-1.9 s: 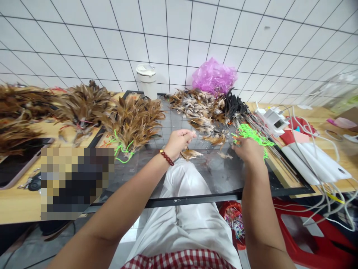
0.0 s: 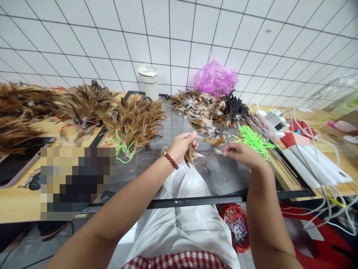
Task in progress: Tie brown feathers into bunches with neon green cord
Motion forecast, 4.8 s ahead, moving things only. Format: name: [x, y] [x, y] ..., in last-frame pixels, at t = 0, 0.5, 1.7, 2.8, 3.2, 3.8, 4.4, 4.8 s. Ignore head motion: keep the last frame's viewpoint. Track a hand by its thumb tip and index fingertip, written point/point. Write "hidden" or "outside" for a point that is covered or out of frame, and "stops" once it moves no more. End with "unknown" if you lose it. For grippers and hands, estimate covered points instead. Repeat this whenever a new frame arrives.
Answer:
small bunch of brown feathers: [190, 152] [189, 151] [186, 145] [189, 140] [184, 148] [182, 148] [185, 150] [183, 147]
left hand: [199, 131]/[197, 138] [197, 133]/[197, 139] [191, 130]/[193, 135] [188, 133]/[190, 137] [191, 138]/[192, 145] [189, 137]/[190, 144] [193, 144]/[192, 150] [191, 136]/[192, 142]
right hand: [225, 153]/[224, 156] [199, 136]/[197, 136] [202, 144]/[198, 145] [201, 150]/[197, 152] [200, 150]/[197, 152] [191, 156]/[192, 156] [196, 144]/[196, 145] [195, 155]/[194, 156]

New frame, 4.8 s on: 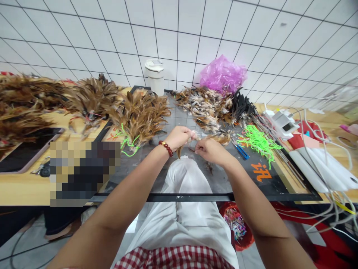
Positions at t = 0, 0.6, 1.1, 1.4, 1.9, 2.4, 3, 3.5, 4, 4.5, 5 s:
small bunch of brown feathers: [187, 143] [190, 143] stops
left hand: [195, 133]/[196, 139] [200, 134]/[199, 139] [200, 131]/[199, 135] [199, 131]/[199, 135] [203, 133]/[203, 141] [205, 130]/[202, 137] [203, 131]/[202, 136] [202, 129]/[201, 135] [203, 132]/[203, 136] [204, 134]/[203, 139] [201, 130]/[200, 135]
right hand: [198, 153]/[197, 154] [204, 136]/[200, 136] [204, 134]/[203, 125] [207, 132]/[204, 133] [204, 134]/[201, 136] [206, 130]/[204, 126] [213, 128]/[212, 134] [206, 151]/[212, 156] [277, 230]/[258, 214] [202, 129]/[202, 132] [205, 132]/[206, 135]

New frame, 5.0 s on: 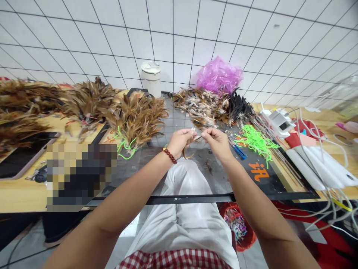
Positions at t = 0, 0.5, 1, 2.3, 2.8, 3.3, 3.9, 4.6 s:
right hand: [202, 133]/[202, 136] [207, 130]/[206, 130] [210, 127]/[210, 134] [200, 136]/[200, 136] [199, 136]/[199, 136] [200, 136]/[197, 134] [202, 133]/[202, 135] [202, 133]/[202, 135]

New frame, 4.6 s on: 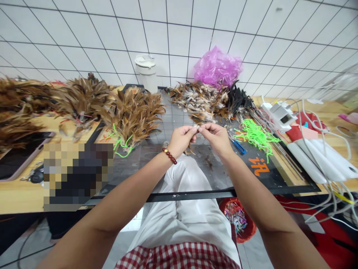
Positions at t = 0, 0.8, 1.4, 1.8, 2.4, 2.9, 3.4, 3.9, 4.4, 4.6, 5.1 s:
left hand: [200, 127]/[198, 136] [201, 128]/[199, 136] [199, 125]/[198, 131] [200, 128]/[196, 136] [205, 135]/[198, 143] [205, 132]/[203, 138] [200, 131]/[200, 137] [200, 127]/[202, 130] [201, 129]/[200, 134] [199, 129]/[198, 134] [202, 132]/[202, 138]
right hand: [200, 129]/[200, 131] [200, 128]/[200, 131] [198, 129]/[197, 129] [197, 132]/[198, 128] [202, 136]/[202, 135] [201, 129]/[203, 131] [200, 129]/[197, 126] [201, 129]/[201, 130] [202, 129]/[195, 120] [199, 132]/[192, 123] [200, 131]/[198, 128]

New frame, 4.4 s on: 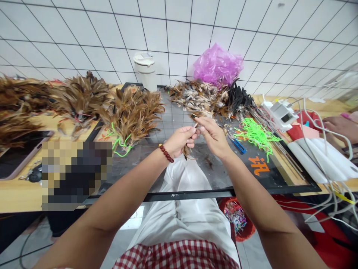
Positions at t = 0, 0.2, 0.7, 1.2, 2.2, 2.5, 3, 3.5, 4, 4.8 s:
small bunch of brown feathers: [190, 142] [190, 142] [190, 143] [191, 146] [188, 136] [187, 140] [189, 139] [189, 137] [195, 138] [190, 136]
left hand: [200, 128]/[199, 133] [199, 128]/[198, 134] [202, 131]/[201, 137] [204, 132]/[202, 139] [189, 125]/[191, 130] [194, 130]/[196, 136] [195, 128]/[197, 133] [199, 131]/[199, 135] [197, 126]/[198, 132] [197, 129]/[196, 135]
right hand: [201, 128]/[194, 119] [198, 131]/[191, 122] [200, 130]/[197, 127] [199, 129]/[197, 132] [201, 133]/[198, 134] [198, 131]/[199, 126] [198, 130]/[202, 128] [204, 125]/[205, 124] [206, 124]/[206, 127] [204, 124]/[201, 124]

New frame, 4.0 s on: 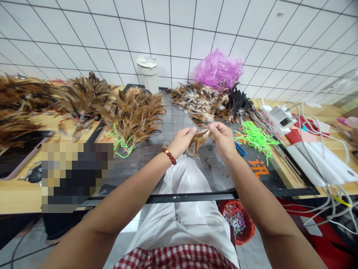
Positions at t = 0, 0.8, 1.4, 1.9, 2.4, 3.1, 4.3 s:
small bunch of brown feathers: [197, 140] [192, 139] [192, 143] [192, 145] [192, 140] [194, 139] [188, 146]
left hand: [199, 129]/[200, 134] [199, 131]/[198, 138] [203, 133]/[199, 140] [205, 135]/[201, 141] unknown
right hand: [208, 127]/[207, 129] [205, 127]/[202, 127] [213, 123]/[198, 124] [208, 126]/[197, 134] [197, 133]/[195, 132] [199, 132]/[198, 132] [202, 131]/[200, 128]

